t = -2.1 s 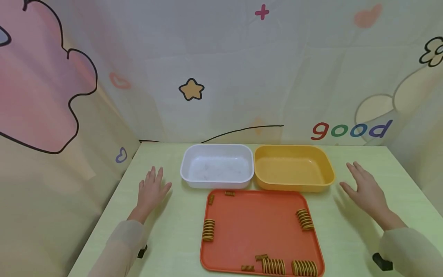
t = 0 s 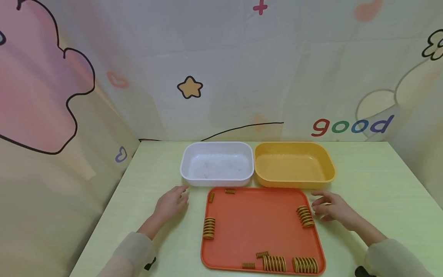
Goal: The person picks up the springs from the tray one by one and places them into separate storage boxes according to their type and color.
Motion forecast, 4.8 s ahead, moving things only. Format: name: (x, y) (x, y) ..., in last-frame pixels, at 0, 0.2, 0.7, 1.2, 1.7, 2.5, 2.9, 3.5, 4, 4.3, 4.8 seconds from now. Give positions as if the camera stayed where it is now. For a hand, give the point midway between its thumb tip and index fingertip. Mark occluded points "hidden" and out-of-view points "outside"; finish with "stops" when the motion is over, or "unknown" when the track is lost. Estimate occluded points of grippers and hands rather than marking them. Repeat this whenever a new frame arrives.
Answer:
left hand: (193, 188) (196, 188) (206, 190) (213, 191) (216, 192) (216, 193) (217, 195) (218, 198) (218, 198) (219, 196) (220, 191)
right hand: (308, 196) (305, 197) (303, 200) (304, 203) (304, 209) (308, 217) stops

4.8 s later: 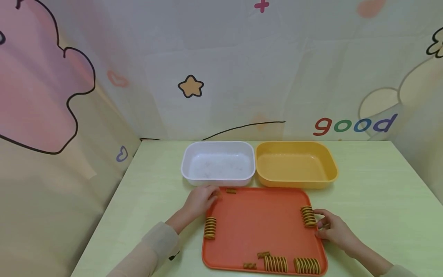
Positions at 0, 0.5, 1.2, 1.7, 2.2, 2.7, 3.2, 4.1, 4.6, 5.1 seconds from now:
small gold spring: (217, 194) (218, 185) (217, 176) (216, 172) (217, 171) (218, 169) (220, 166) (219, 162) stops
left hand: (221, 191) (220, 182) (220, 174) (218, 171) (219, 170) (221, 168) (222, 166) (221, 162) stops

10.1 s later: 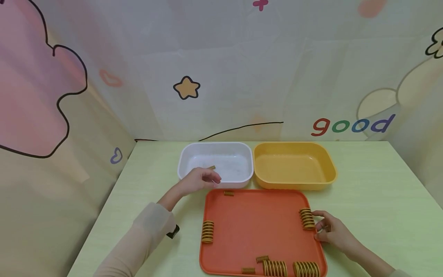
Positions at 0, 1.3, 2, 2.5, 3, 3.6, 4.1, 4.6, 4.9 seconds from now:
left hand: (222, 181) (229, 194) (230, 193) (231, 194) (232, 194) (232, 197) (233, 197) (232, 197) (230, 195)

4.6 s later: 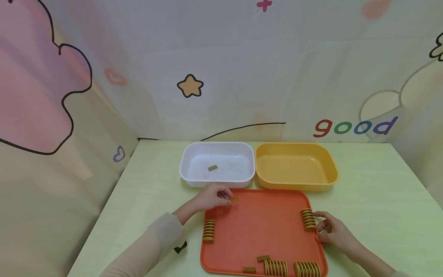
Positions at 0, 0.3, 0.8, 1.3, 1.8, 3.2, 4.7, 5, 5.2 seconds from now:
small gold spring: (234, 199) (233, 197) (233, 191) (231, 181) (229, 173) (230, 166) (224, 166) stops
left hand: (233, 196) (231, 194) (232, 189) (230, 180) (229, 173) (230, 166) (224, 167) stops

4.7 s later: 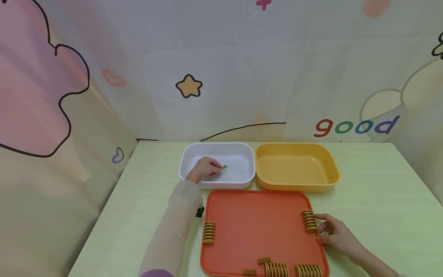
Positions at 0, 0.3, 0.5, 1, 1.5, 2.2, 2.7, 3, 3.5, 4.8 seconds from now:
small gold spring: (224, 167) (222, 168) (221, 169) (220, 173) (219, 179) (219, 179) (219, 179) (219, 179) hidden hidden
left hand: (224, 168) (222, 169) (221, 169) (221, 169) (222, 166) (218, 164) (215, 163) (214, 163) (215, 167) (214, 185)

